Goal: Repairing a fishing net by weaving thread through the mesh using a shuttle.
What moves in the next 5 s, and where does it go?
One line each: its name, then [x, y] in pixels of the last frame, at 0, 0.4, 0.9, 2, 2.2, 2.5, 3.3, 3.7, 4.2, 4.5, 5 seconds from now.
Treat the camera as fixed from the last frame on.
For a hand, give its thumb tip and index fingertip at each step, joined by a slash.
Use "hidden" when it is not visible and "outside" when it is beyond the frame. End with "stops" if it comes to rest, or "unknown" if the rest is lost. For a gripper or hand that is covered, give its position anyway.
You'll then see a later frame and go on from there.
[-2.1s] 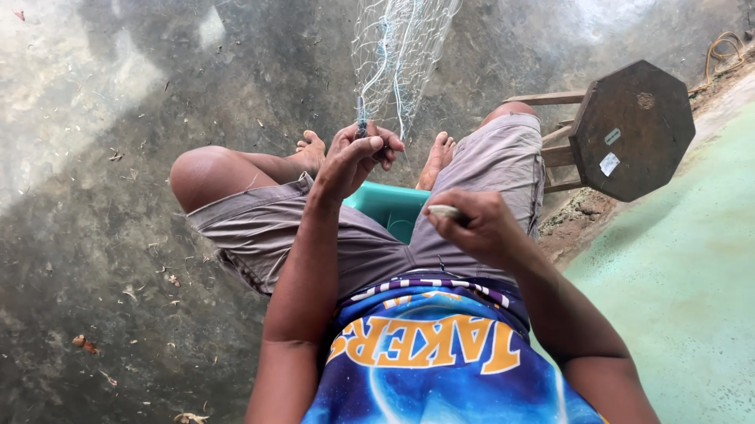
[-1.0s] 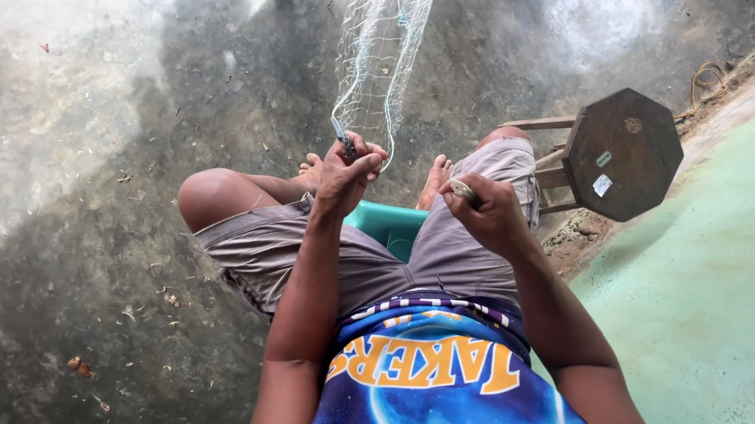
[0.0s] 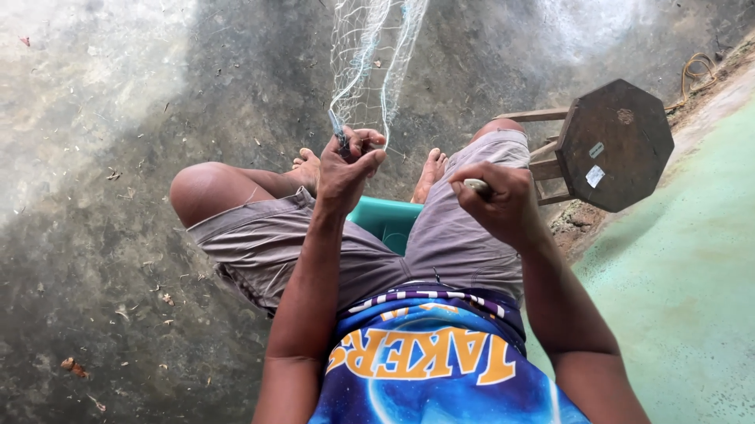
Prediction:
white mesh fishing net with blue edge rope: [370, 68] [355, 65] [361, 15] [359, 48] [359, 49] [364, 49] [353, 52] [357, 49] [361, 48] [364, 40] [362, 28]
white netting shuttle: [475, 185] [426, 153] [270, 145] [378, 136] [378, 130] [373, 129] [445, 132] [383, 136] [375, 134] [369, 131] [345, 126]
left hand: [383, 152]/[356, 152] [371, 140]/[343, 146] [368, 144]/[350, 144] [364, 136]/[342, 137] [366, 138]/[344, 139] [369, 139]/[347, 140] [363, 132]/[338, 136] [363, 136]/[339, 138] [367, 138]/[341, 141] [369, 139]/[343, 140] [376, 135]/[349, 139]
right hand: [453, 186]/[450, 182] [423, 150]/[417, 149] [287, 117]/[303, 113] [389, 147]/[383, 140] [388, 137]/[383, 135] [382, 131]/[381, 127] [454, 150]/[446, 140] [396, 144]/[387, 137] [390, 136]/[379, 133] [383, 131]/[375, 129] [338, 136]/[349, 114]

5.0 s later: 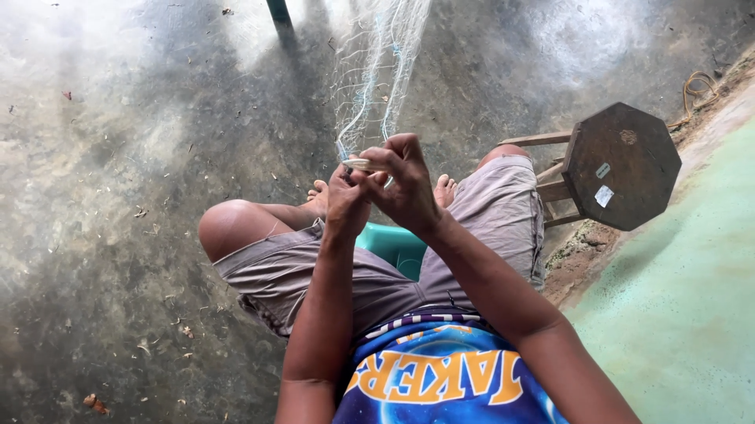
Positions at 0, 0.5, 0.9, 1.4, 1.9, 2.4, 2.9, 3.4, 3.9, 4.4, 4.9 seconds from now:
white mesh fishing net with blue edge rope: [373, 77] [377, 83] [377, 87] [378, 95] [370, 95] [387, 85] [443, 99] [452, 95] [447, 95] [440, 109] [452, 97]
white netting shuttle: [361, 164] [441, 195] [411, 231] [391, 258] [388, 270] [442, 256] [492, 242] [540, 229] stops
small razor blade: [603, 171] [603, 171] [603, 171] [603, 171] [603, 171] [603, 171] [603, 171] [603, 171] [595, 177] [586, 185] [427, 222]
left hand: [389, 169]/[364, 174] [389, 170]/[362, 175] [385, 174]/[361, 177] [392, 169]/[365, 179] [386, 164]/[358, 174] [405, 184]/[377, 190] [443, 206]/[430, 214] [439, 203]/[415, 219] [423, 198]/[419, 209] [433, 192]/[412, 212] [444, 191]/[423, 205]
right hand: [355, 174]/[364, 153] [447, 180]/[432, 185] [397, 236]/[388, 232] [384, 261]/[377, 263] [388, 271]/[380, 273] [489, 233]/[478, 232] [553, 227]/[547, 222] [583, 178]/[616, 170] [569, 189]/[591, 172] [604, 185]/[601, 183] [439, 229]/[434, 218]

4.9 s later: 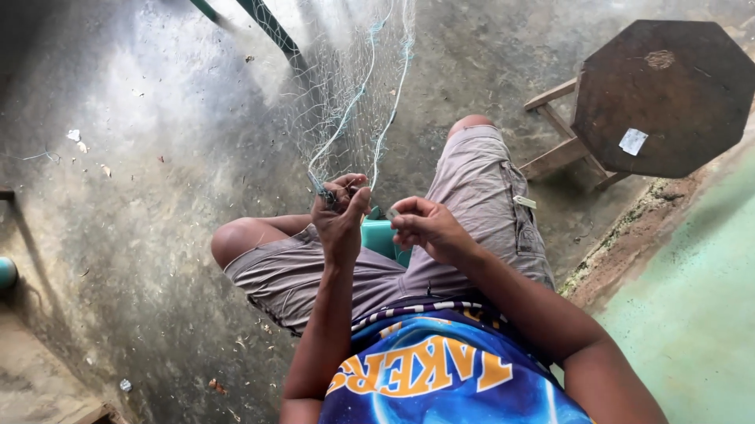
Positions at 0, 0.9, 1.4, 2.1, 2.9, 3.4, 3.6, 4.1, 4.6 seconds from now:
white mesh fishing net with blue edge rope: [350, 100] [341, 107] [341, 108] [336, 112] [342, 114] [318, 117] [324, 108] [344, 95] [349, 90]
white netting shuttle: [525, 203] [525, 203] [525, 203] [525, 203] [564, 157] [596, 119] [652, 76] [687, 100] [680, 115]
small razor blade: [392, 216] [390, 179] [392, 180] [396, 180] [415, 185] [523, 149] [569, 134] [692, 94] [606, 116]
left hand: [369, 188]/[351, 205] [379, 188]/[360, 205] [380, 188]/[361, 205] [379, 191]/[359, 206] [359, 194]/[342, 207] [287, 215]/[280, 219] [286, 214]/[281, 217] [293, 213]/[288, 218] [298, 213]/[294, 216]
right hand: [396, 221]/[395, 211] [389, 188]/[392, 177] [393, 188]/[394, 180] [392, 186]/[392, 181] [414, 189]/[410, 185] [708, 6]/[683, 11] outside/[736, 1] [699, 98]/[699, 101] [644, 114]/[648, 115]

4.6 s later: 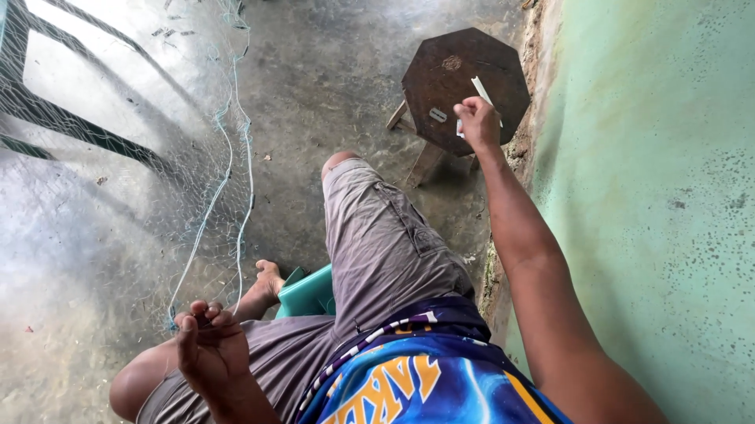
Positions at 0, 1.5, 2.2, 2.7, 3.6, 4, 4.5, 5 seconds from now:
white mesh fishing net with blue edge rope: [195, 183] [189, 200] [176, 246] [246, 187] [255, 193] [256, 190] [255, 190] [259, 185]
left hand: [190, 320]/[187, 326] [192, 314]/[190, 321] outside [109, 355]/[117, 357] [175, 349]/[177, 353] [183, 350]/[190, 353] [178, 345]/[189, 351] [164, 347]/[177, 345]
right hand: [457, 106]/[461, 106] [439, 88]/[435, 75] [275, 124]/[236, 140] [459, 147]/[452, 145] [509, 145]/[494, 148] [515, 147]/[500, 151] [503, 149]/[489, 154] [500, 156]/[488, 158]

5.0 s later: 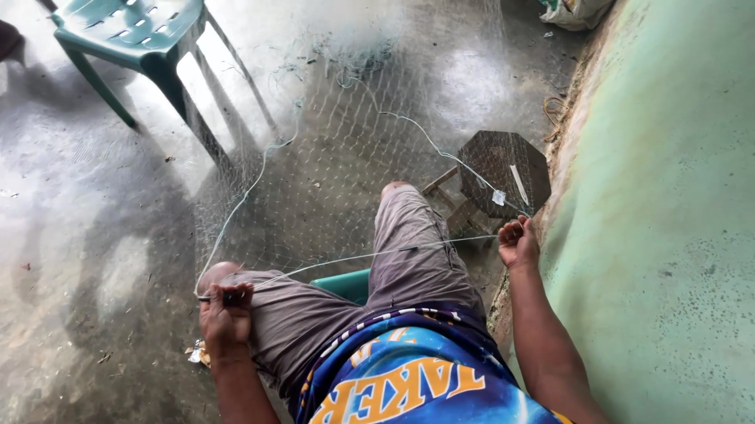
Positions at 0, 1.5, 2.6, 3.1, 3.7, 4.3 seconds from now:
white mesh fishing net with blue edge rope: [348, 177] [347, 181] [321, 163] stops
left hand: [212, 284]/[223, 287] [272, 308]/[272, 296] [91, 286]/[98, 302] [123, 291]/[129, 296] [135, 288]/[142, 280] [112, 285]/[120, 288]
right hand: [531, 218]/[521, 216] [536, 207]/[499, 202] [529, 205]/[529, 207] [525, 217]/[525, 218] stops

